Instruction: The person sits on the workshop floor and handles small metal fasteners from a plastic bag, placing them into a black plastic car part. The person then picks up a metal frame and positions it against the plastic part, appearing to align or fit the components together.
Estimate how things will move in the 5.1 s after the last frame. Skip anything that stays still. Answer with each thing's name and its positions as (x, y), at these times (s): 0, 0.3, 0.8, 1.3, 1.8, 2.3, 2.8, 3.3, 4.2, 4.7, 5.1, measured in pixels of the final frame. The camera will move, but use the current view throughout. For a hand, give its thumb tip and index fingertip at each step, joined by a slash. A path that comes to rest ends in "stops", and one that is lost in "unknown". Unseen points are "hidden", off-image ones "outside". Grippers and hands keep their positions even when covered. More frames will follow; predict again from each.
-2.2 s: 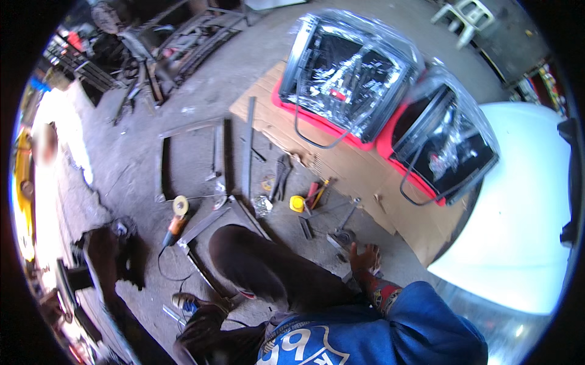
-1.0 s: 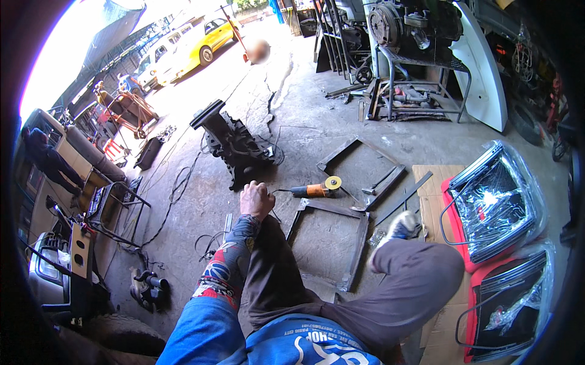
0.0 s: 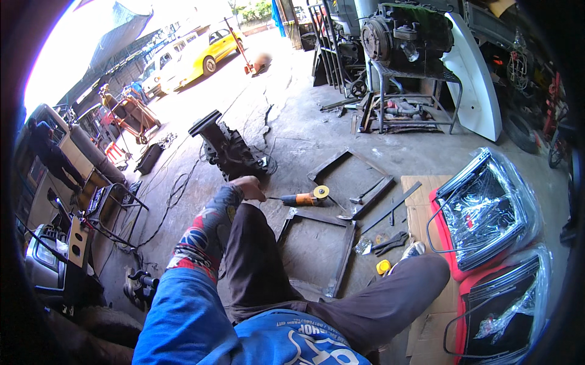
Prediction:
left hand: (264, 200)/(255, 194) (303, 189)/(299, 185) (356, 215)/(354, 212) (348, 231)/(344, 223) (355, 233)/(350, 226) (352, 213)/(348, 206) (358, 210)/(352, 207) (355, 209)/(348, 204) (351, 210)/(345, 203) stops
right hand: (391, 293)/(394, 300) (394, 290)/(398, 297) (400, 280)/(405, 286) (411, 267)/(415, 272) (414, 270)/(419, 273) (480, 266)/(480, 265) (408, 240)/(412, 231) (408, 227)/(415, 216) stops

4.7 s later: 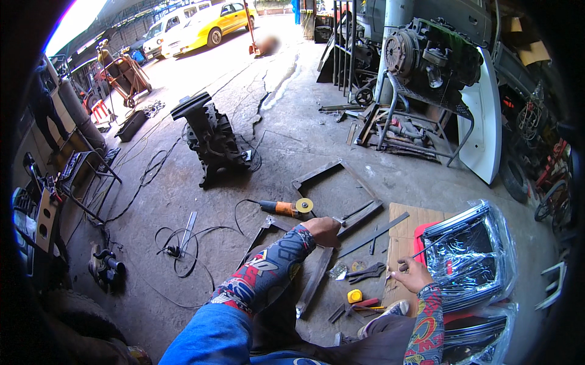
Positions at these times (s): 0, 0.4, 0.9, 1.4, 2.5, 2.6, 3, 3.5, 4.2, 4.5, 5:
small clear plastic bag of bolts: (338, 271) (338, 271) (338, 271) (338, 271) (338, 271) (338, 271) (338, 271) (338, 271) (340, 269) (334, 275) (376, 252)
left hand: (336, 245)/(329, 236) (336, 244)/(329, 235) (336, 245)/(328, 236) (339, 246)/(329, 237) (340, 245)/(330, 236) (340, 245)/(331, 236) (322, 240)/(320, 228) (335, 272)/(331, 269) (337, 275)/(333, 262) (332, 277)/(327, 274) (371, 259)/(373, 250)
right hand: (392, 274)/(401, 263) (392, 274)/(401, 263) (392, 276)/(400, 263) (391, 276)/(400, 264) (391, 275)/(400, 261) (390, 275)/(399, 261) (396, 276)/(405, 263) (414, 295)/(422, 283) (433, 292)/(438, 275) (424, 287)/(429, 270) (385, 248)/(391, 242)

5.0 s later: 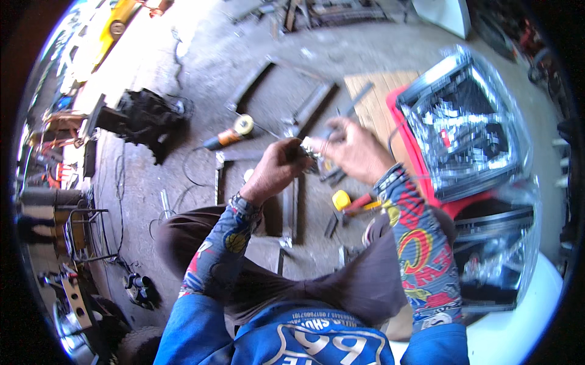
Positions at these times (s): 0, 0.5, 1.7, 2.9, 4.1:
small clear plastic bag of bolts: (311, 152) (297, 152) (313, 132) (316, 148) (327, 138)
left hand: (313, 163)/(313, 149) (285, 151)/(281, 150) (296, 127)/(299, 127) (315, 131)/(312, 122) (313, 136)/(317, 132)
right hand: (316, 144)/(334, 130) (298, 144)/(295, 135) (349, 107)/(318, 113) (316, 149)/(312, 133) (325, 118)/(320, 121)

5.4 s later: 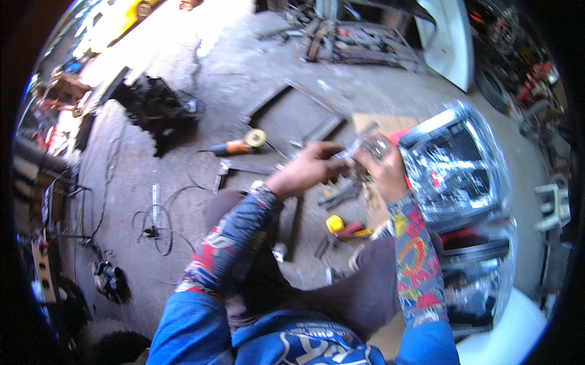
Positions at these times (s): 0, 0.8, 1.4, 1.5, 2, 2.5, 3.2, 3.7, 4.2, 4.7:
small clear plastic bag of bolts: (369, 151) (358, 161) (359, 164) (359, 164) (357, 166) (361, 172) (349, 205) (345, 220) (347, 215) (348, 215)
left hand: (352, 166)/(348, 160) (351, 159)/(343, 161) (349, 161)/(347, 161) (349, 161)/(348, 162) (339, 147)/(342, 158) (348, 156)/(347, 167) (345, 184)/(341, 182) (340, 211)/(340, 197) (344, 204)/(338, 187) (349, 203)/(344, 190)
right hand: (357, 152)/(360, 144) (352, 161)/(352, 153) (353, 154)/(352, 149) (355, 154)/(354, 148) (357, 157)/(357, 150) (359, 157)/(356, 157) (365, 183)/(356, 188) (351, 193)/(339, 193) (353, 197)/(346, 197) (360, 195)/(349, 197)

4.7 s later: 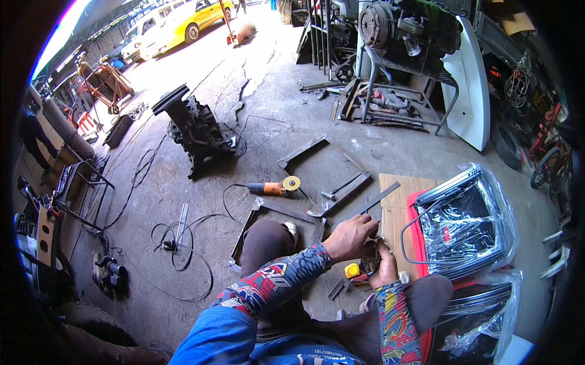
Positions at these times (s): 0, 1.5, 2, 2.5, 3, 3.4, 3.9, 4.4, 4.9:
small clear plastic bag of bolts: (371, 255) (370, 254) (371, 256) (371, 255) (371, 254) (371, 256) (375, 260) (372, 264) (378, 266)
left hand: (374, 245)/(371, 234) (369, 244)/(365, 236) (378, 246)/(366, 239) (371, 246)/(363, 241) (369, 238)/(364, 235) (372, 240)/(363, 237) (371, 253)/(366, 247) (374, 246)/(366, 238) (377, 246)/(375, 236)
right hand: (382, 239)/(373, 241) (377, 243)/(373, 241) (386, 242)/(375, 245) (386, 240)/(376, 244) (374, 241)/(374, 239) (371, 247)/(371, 241) (376, 249)/(375, 245) (374, 250)/(373, 243) (387, 247)/(381, 243)

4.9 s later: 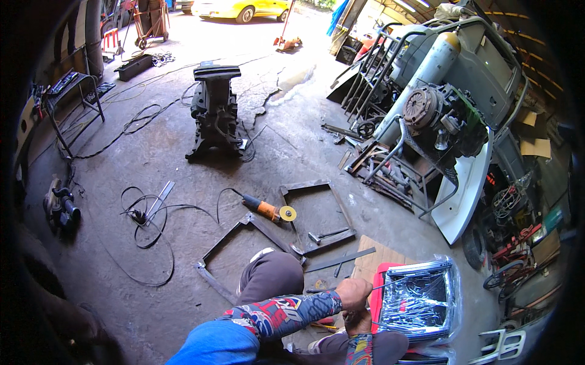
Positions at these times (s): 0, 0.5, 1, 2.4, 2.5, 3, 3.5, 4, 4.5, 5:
small clear plastic bag of bolts: (353, 318) (372, 303) (356, 307) (359, 309) (360, 308) (362, 299) (359, 297) (368, 292) stops
left hand: (362, 302)/(361, 293) (368, 299)/(376, 291) (361, 301)/(357, 293) (360, 309)/(359, 300) (366, 308)/(361, 300) (364, 291)/(364, 280) (362, 287)/(359, 280) (363, 286)/(355, 278) (371, 286)/(377, 279) (370, 282)/(371, 273)
right hand: (363, 304)/(358, 299) (373, 290)/(373, 280) (357, 296)/(353, 291) (355, 296)/(349, 292) (353, 299)/(348, 295) (369, 285)/(364, 287) (366, 284)/(360, 289) (368, 285)/(370, 282) (374, 288)/(366, 278) (372, 285)/(366, 276)

